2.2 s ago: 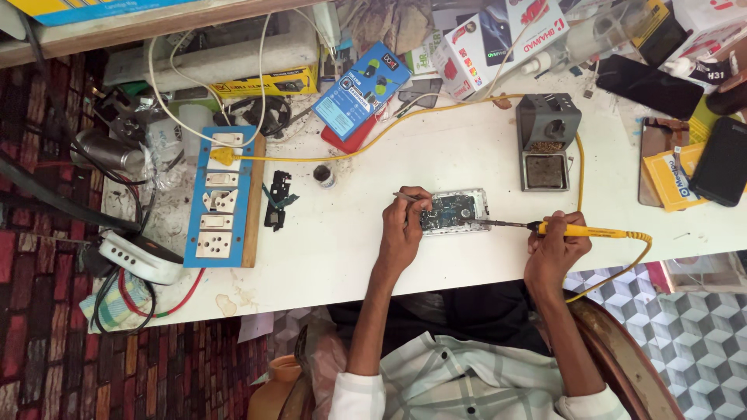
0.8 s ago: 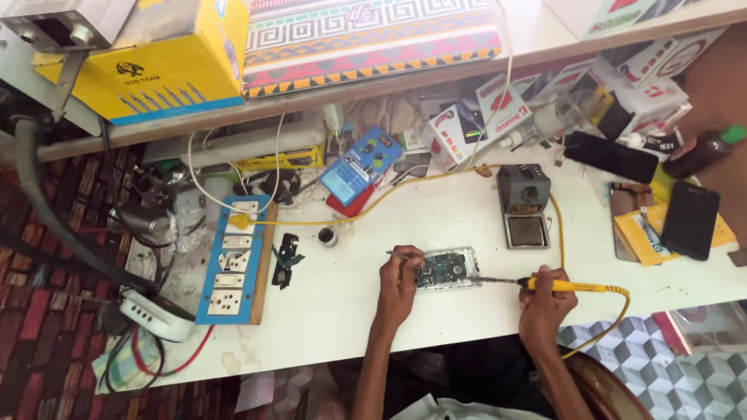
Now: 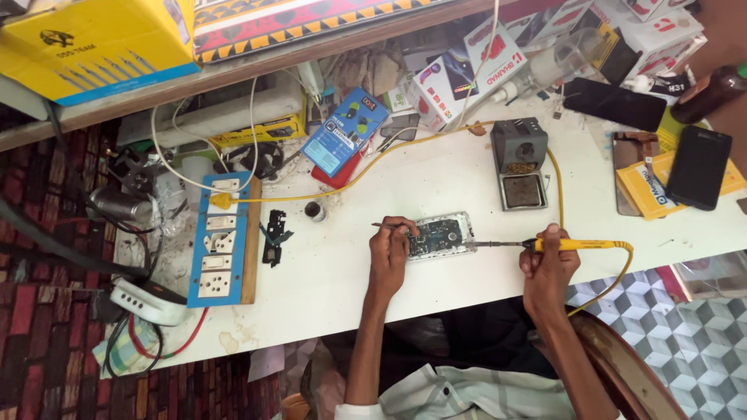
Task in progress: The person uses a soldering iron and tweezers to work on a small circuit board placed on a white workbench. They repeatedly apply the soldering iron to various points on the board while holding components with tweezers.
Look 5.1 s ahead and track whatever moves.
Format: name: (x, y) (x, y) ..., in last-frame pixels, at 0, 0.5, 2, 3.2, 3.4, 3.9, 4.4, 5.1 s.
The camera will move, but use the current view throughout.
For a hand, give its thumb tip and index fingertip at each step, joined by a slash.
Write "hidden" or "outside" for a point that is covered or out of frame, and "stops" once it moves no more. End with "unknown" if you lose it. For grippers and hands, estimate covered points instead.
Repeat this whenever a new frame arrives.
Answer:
yellow soldering iron: (551, 244) (548, 243) (541, 250) stops
right hand: (558, 226)/(542, 240) (550, 226)/(542, 234) (542, 236)/(542, 241) (536, 230)/(536, 242) (536, 230)/(536, 240) (541, 230)/(541, 242) stops

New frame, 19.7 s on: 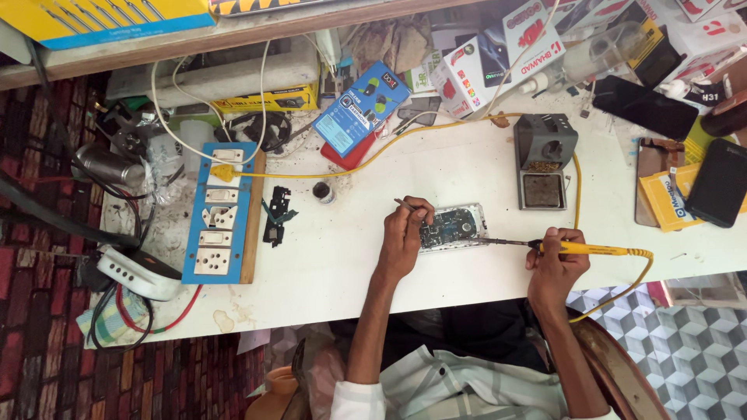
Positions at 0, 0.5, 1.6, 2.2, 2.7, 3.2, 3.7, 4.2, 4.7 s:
yellow soldering iron: (556, 246) (561, 247) (557, 245) (570, 243) (567, 244) (557, 246) (523, 236) (529, 236) (533, 238)
metal tweezers: (409, 208) (412, 205) (411, 206) (421, 191) (399, 217) (388, 207) (385, 206) (387, 210) (397, 223)
opened phone with exposed circuit board: (451, 228) (451, 228) (451, 228) (449, 227) (424, 227) (439, 230) stops
left hand: (422, 206)/(430, 214) (425, 204)/(434, 213) (423, 204)/(431, 214) (431, 211)/(422, 199) (424, 232)/(396, 227) (396, 214)/(398, 220) (376, 198)/(394, 197) (389, 206)/(404, 209) (404, 222)/(414, 224)
right hand: (554, 229)/(552, 243) (559, 229)/(557, 242) (554, 228)/(553, 240) (572, 226)/(569, 234) (569, 228)/(563, 235) (556, 230)/(549, 240) (518, 226)/(513, 232) (524, 227)/(520, 235) (530, 224)/(529, 238)

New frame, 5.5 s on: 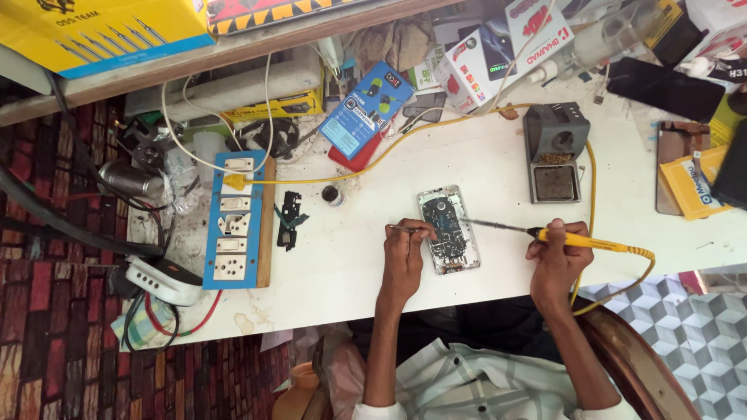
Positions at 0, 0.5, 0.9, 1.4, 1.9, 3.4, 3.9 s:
right hand: (557, 222)/(555, 236) (556, 220)/(552, 227) (550, 219)/(547, 232) (555, 219)/(551, 237) (558, 222)/(552, 237) (566, 227)/(554, 239) (549, 222)/(537, 231)

